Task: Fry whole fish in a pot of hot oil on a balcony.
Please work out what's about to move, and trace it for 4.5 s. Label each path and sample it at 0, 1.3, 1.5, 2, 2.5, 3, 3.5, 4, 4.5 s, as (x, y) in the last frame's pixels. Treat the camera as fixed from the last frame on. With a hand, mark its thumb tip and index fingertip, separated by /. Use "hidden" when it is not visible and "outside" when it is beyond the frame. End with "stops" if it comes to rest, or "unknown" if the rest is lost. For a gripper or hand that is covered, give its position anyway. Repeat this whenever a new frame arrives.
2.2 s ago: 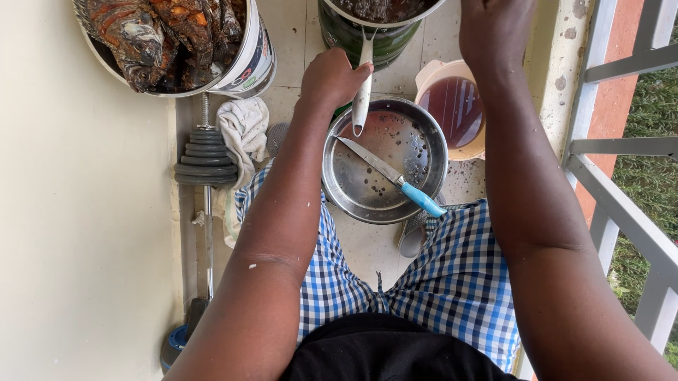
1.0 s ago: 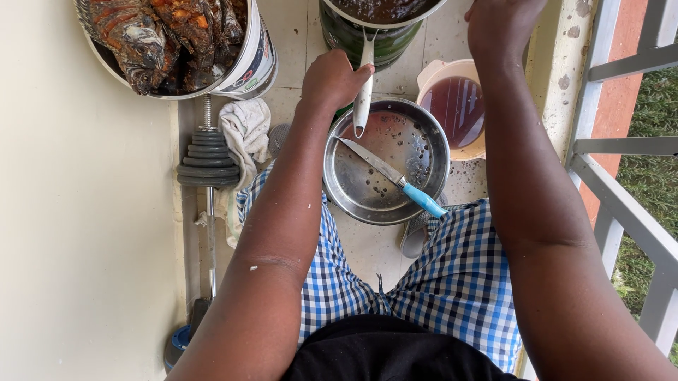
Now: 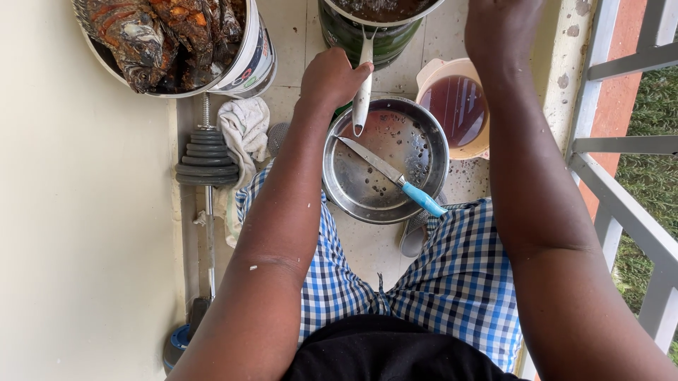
metal slotted spoon: hidden hidden hidden hidden hidden (421, 14) (363, 22) (410, 14) (383, 6)
left hand: (370, 67)/(349, 78) (370, 66)/(349, 78) (370, 67)/(349, 79) (369, 67)/(350, 79) (370, 67)/(349, 80) (369, 66)/(345, 76) (355, 65)/(343, 70) (364, 65)/(340, 70) (365, 65)/(341, 73)
right hand: outside outside/(468, 8) outside/(467, 8) outside/(466, 12) outside outside/(392, 5) (345, 35)/(356, 34) outside/(389, 3) (379, 38)/(380, 31)

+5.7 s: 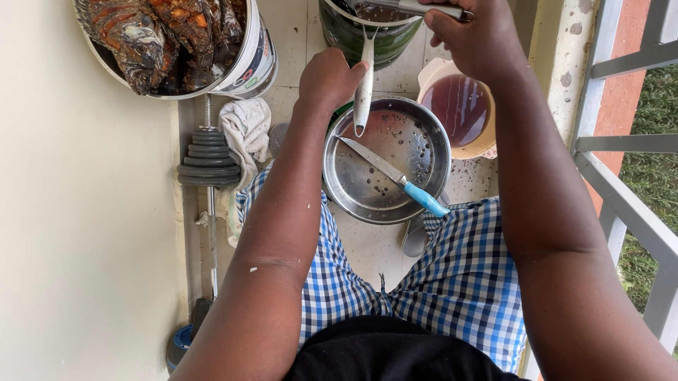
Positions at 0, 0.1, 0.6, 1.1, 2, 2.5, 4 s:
metal slotted spoon: (400, 4) (402, 8) (417, 3) (428, 2) hidden hidden outside
whole scored fish: hidden (371, 5) (370, 5) (374, 4) outside stops
right hand: (428, 14)/(426, 2) (431, 17)/(426, 3) (445, 4)/(442, 6) outside/(454, 5) unknown

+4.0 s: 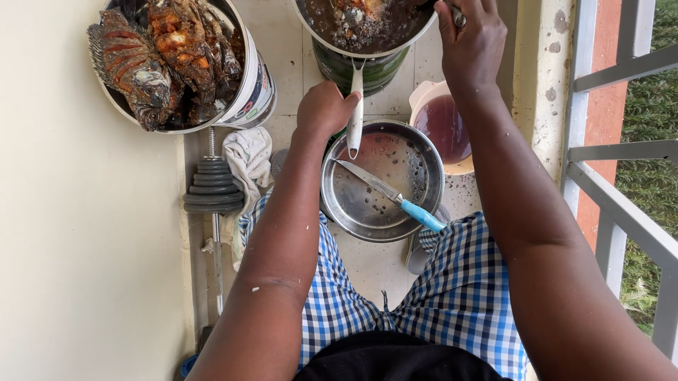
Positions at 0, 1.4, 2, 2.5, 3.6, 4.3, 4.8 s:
metal slotted spoon: (445, 5) (476, 14) (479, 15) hidden (466, 18) hidden hidden
right hand: (441, 4)/outside (460, 2)/(471, 11) outside/(476, 17) outside/(473, 15) (457, 7)/(465, 20) (468, 7)/(474, 22) (483, 1)/(485, 12)

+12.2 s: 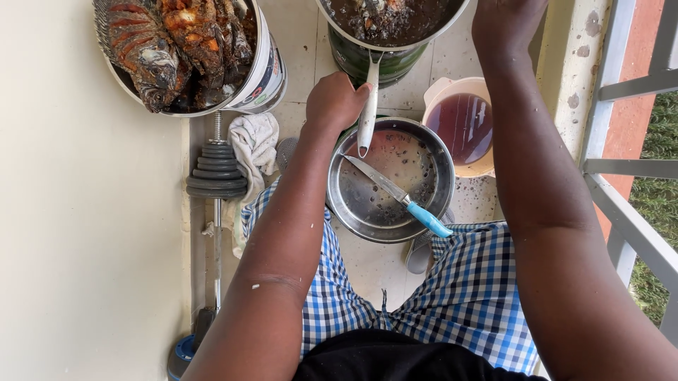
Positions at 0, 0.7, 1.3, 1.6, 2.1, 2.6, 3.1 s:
metal slotted spoon: hidden hidden outside (456, 3) outside outside outside

